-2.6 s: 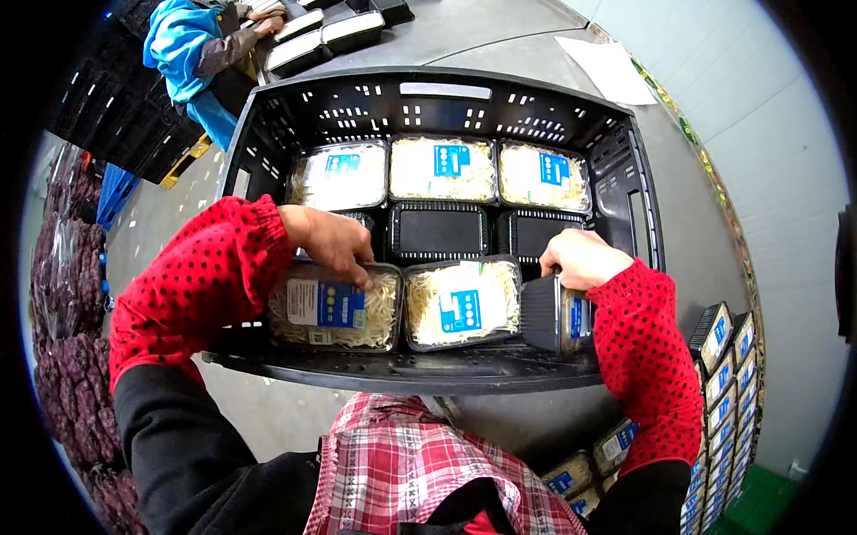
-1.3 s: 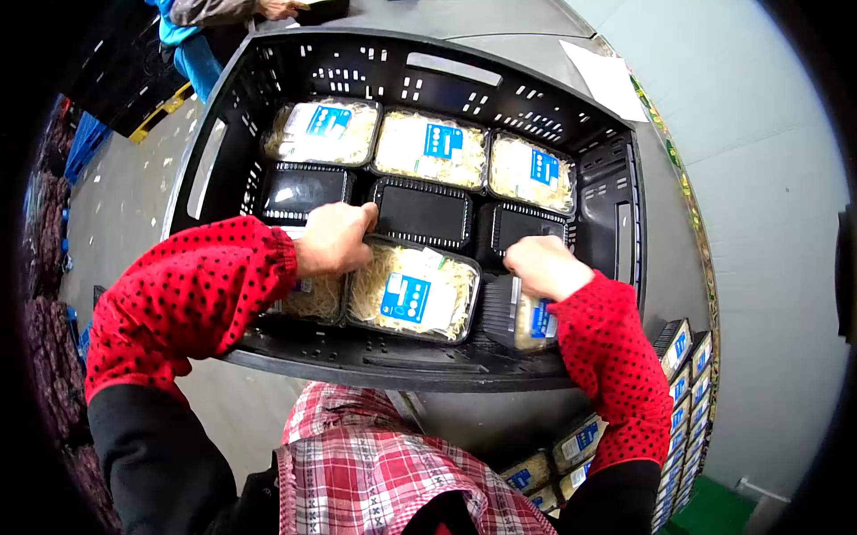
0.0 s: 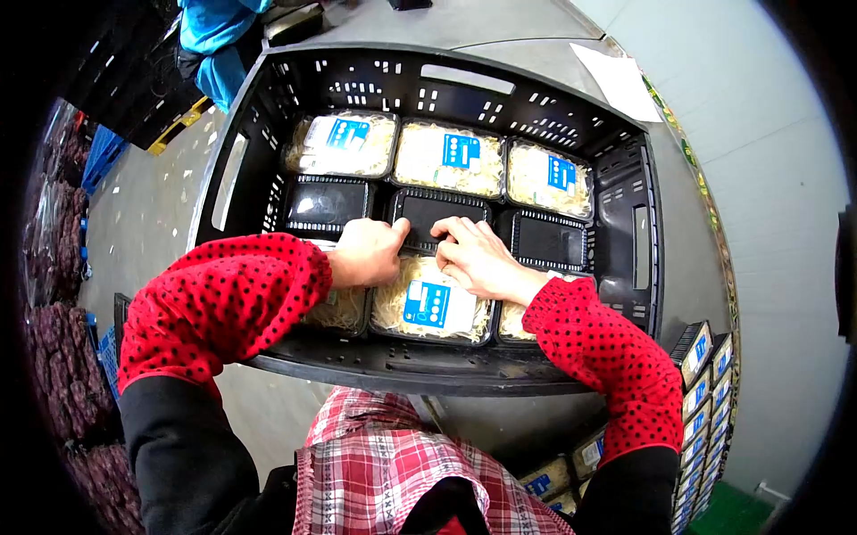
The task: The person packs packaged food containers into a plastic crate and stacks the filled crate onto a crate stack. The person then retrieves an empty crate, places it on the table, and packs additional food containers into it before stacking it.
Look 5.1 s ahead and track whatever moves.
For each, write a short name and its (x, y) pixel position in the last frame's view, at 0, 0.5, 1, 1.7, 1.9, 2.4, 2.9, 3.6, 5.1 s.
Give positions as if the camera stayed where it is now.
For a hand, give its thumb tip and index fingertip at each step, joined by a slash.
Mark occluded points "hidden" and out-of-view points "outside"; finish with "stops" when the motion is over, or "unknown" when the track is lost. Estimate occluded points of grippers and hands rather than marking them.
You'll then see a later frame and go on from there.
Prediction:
black plastic crate: (431, 225) (478, 236) (519, 302) (481, 271) stops
food container with blue label: hidden hidden outside (538, 494) (552, 518) outside (354, 159) (357, 182) (356, 187)
food container with blue label: hidden (605, 431) (605, 431) (600, 440) (604, 454) (669, 526) (518, 198) (507, 203) (507, 203)
food container with blue label: hidden (662, 410) (662, 410) (670, 406) (675, 413) (751, 476) (643, 218) (614, 229) (602, 213)
left hand: (393, 251)/(390, 239) (427, 292)/(418, 270) (492, 401)/(479, 395) (540, 459)/(524, 449) (563, 480)/(548, 466) (575, 528)/(557, 519) (383, 194)/(373, 194) (385, 230)/(378, 225) (713, 364)/(702, 346)
right hand: (447, 270)/(447, 262) (464, 393)/(495, 377) (514, 462)/(556, 437) (618, 421)/(622, 409) (623, 436)/(638, 426) (718, 504)/(742, 497) (562, 249)/(571, 248) (590, 248)/(600, 242) (647, 458)/(652, 455)

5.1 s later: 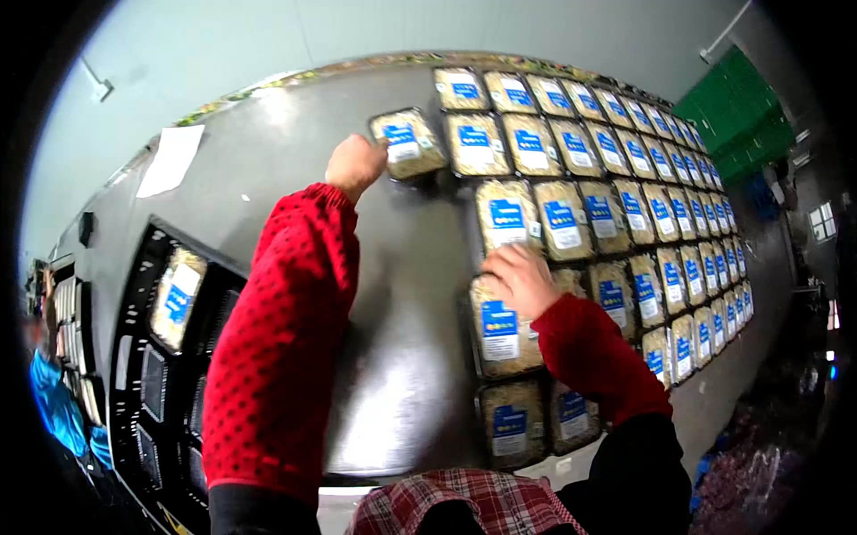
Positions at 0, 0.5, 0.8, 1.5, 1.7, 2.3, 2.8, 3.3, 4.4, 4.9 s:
food container with blue label: (407, 142) (399, 161) (414, 350) (364, 484) (363, 483) (375, 470) outside outside (219, 518) (215, 512)
food container with blue label: (505, 325) (505, 325) (506, 333) (461, 422) (438, 416) (451, 423) outside (227, 472) (205, 458) (231, 451)
food container with blue label: (509, 217) (509, 217) (509, 217) (509, 217) (482, 296) (496, 306) (474, 382) (229, 380) (260, 363) (260, 363)
left hand: (383, 144)/(361, 159) (386, 177)/(378, 183) (374, 385)/(364, 387) (334, 498)/(326, 493) (335, 488)/(326, 478) (408, 439)/(382, 429) outside (232, 525)/(220, 529) (209, 504)/(189, 482) (247, 495)/(206, 451)
right hand: (487, 279)/(491, 267) (542, 318)/(537, 296) (491, 310)/(477, 295) (436, 425)/(436, 406) (420, 403)/(415, 382) (461, 403)/(462, 373) outside/(332, 512) (232, 456)/(229, 439) (204, 438)/(199, 434) (230, 423)/(230, 398)

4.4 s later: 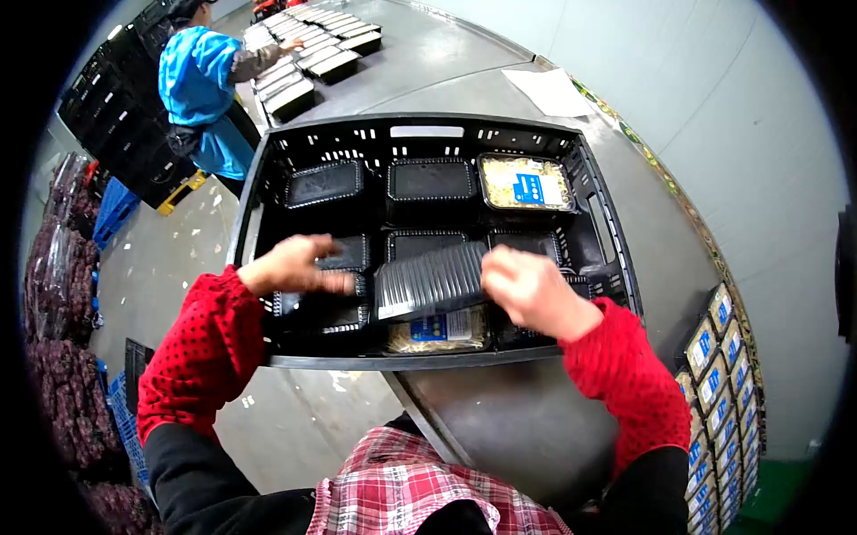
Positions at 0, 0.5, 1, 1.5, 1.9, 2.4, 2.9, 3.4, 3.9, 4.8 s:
black plastic crate: (428, 245) (428, 245) (428, 245) (428, 245) (428, 245) (428, 245) (428, 245) (428, 245) (448, 255) (551, 368)
food container with blue label: (431, 282) (446, 306) stops
food container with blue label: (673, 405) (673, 405) (673, 405) (660, 379) (650, 392) (607, 457) (335, 304) (347, 247) (312, 225) (312, 225)
food container with blue label: (701, 349) (701, 349) (701, 349) (701, 349) (697, 347) (682, 417) (511, 256) (442, 240) (577, 364) (577, 364)
food container with blue label: (720, 309) (720, 309) (720, 309) (720, 309) (715, 304) (699, 309) (658, 239) (549, 246) (536, 226) (536, 226)
left hand: (347, 293)/(339, 252) (403, 340)/(417, 272) (665, 391)/(658, 377) (697, 347)/(690, 335) (691, 349)/(680, 347) (690, 412)/(678, 406) (492, 216)/(443, 216) (409, 204)/(396, 196) (405, 289)/(391, 270) outside
right hand: (493, 287)/(500, 282) (506, 305)/(524, 293) (646, 423)/(649, 418) (718, 332)/(719, 332) (716, 329)/(720, 328) (704, 322)/(705, 320) (718, 254)/(726, 261) (491, 229)/(506, 224) (409, 380)/(430, 355) (635, 470)/(641, 458)

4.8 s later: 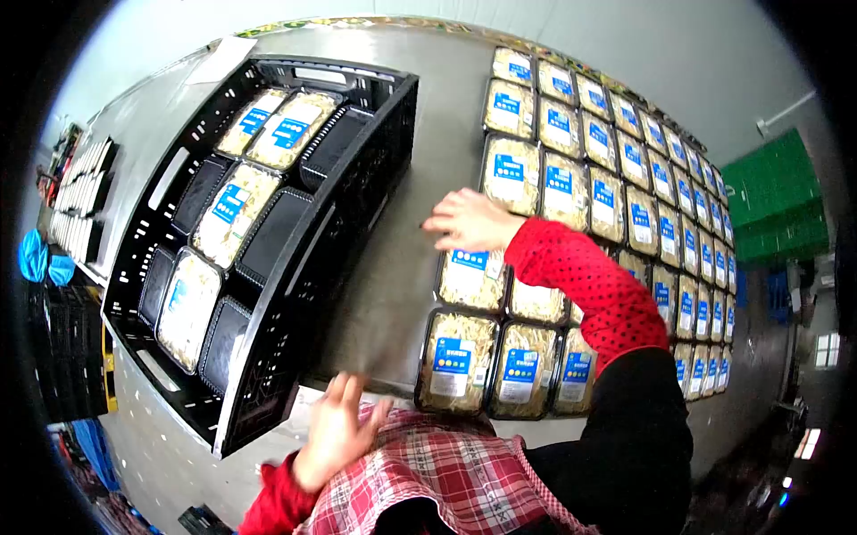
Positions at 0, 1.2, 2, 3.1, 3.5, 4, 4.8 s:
food container with blue label: (457, 361) (126, 384) (138, 253) (139, 283) stops
food container with blue label: (473, 272) (168, 200) (175, 181) stops
food container with blue label: (510, 174) (349, 18) (237, 107) stops
food container with blue label: (525, 370) hidden hidden (496, 367) (191, 344) (193, 336) (203, 347)
food container with blue label: (537, 297) (537, 297) hidden (541, 275) (288, 172) (197, 209) (237, 207)
food container with blue label: (564, 191) (564, 191) hidden (569, 179) (489, 8) (310, 123) (320, 138)
left hand: (387, 401)/(364, 381) (110, 329)/(90, 353) (169, 227)/(148, 199) (487, 353)/(467, 357) (175, 352)/(154, 370) (247, 343)/(225, 361) (290, 236)/(281, 231)
right hand: (441, 244)/(438, 228) (191, 126)/(231, 68) (251, 125)/(226, 103) (542, 250)/(554, 224) (348, 101)/(395, 46) (303, 164)/(308, 135) (345, 139)/(286, 114)

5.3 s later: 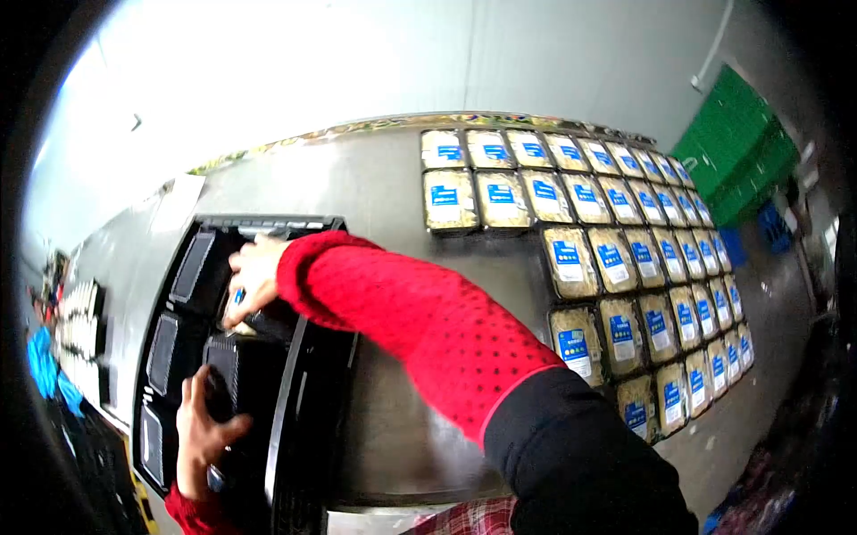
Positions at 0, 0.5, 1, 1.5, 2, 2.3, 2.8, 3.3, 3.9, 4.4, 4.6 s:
food container with blue label: (274, 310) (280, 310) (282, 286) stops
food container with blue label: (449, 199) (449, 199) (449, 199) (449, 199) (437, 273) (438, 233) (457, 258) (447, 391) (372, 435) (188, 364) (201, 371)
food container with blue label: (502, 199) (502, 199) (500, 198) (498, 198) (494, 277) (470, 325) (472, 342) (401, 473) outside (185, 468) (202, 464)
food container with blue label: (443, 148) (443, 148) (443, 148) (443, 148) (443, 148) (443, 148) (438, 151) (457, 290) (399, 348) (178, 297) (188, 309)
left hand: (249, 426)/(210, 371) (260, 424)/(217, 369) (222, 432)/(194, 410) (351, 432)/(309, 398) (406, 281)/(398, 292) (413, 246)/(406, 256) (443, 289)/(432, 300) (398, 411)/(387, 410) (289, 491)/(272, 504) (150, 388)/(166, 406) (167, 388)/(171, 406)
right hand: (241, 331)/(245, 291) (249, 306)/(248, 284) (430, 241)/(426, 207) (470, 225)/(467, 217) (478, 209)/(489, 205) (467, 284)/(482, 278) (443, 175)/(443, 172) (439, 315)/(424, 306) (345, 374)/(374, 315) (165, 343)/(178, 314) (168, 313)/(176, 294)

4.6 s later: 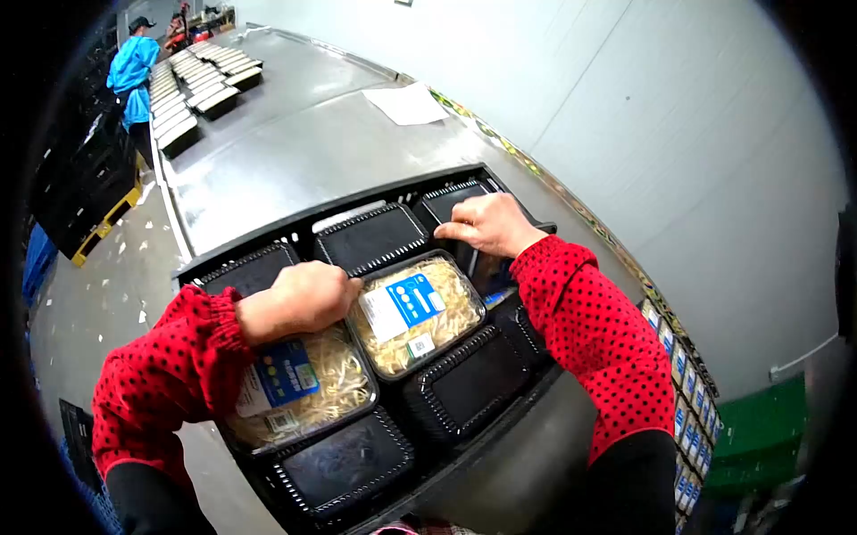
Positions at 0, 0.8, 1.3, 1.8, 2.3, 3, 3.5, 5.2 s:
black plastic crate: (395, 341) (395, 341) (399, 325) (404, 305) (307, 371) (100, 299) (78, 259) (78, 170)
food container with blue label: (498, 272) (493, 269) (513, 283) stops
left hand: (358, 288)/(328, 300) (340, 291)/(321, 289) (240, 433)/(200, 405) (225, 421)/(191, 381) (148, 400)/(154, 384) (54, 363)/(63, 360) unknown
right hand: (442, 233)/(463, 227) (460, 230)/(471, 209) (545, 244)/(556, 239) (551, 234)/(564, 246) (521, 390)/(554, 370) (52, 264)/(76, 256) (77, 165)/(85, 154) (87, 106)/(94, 101)

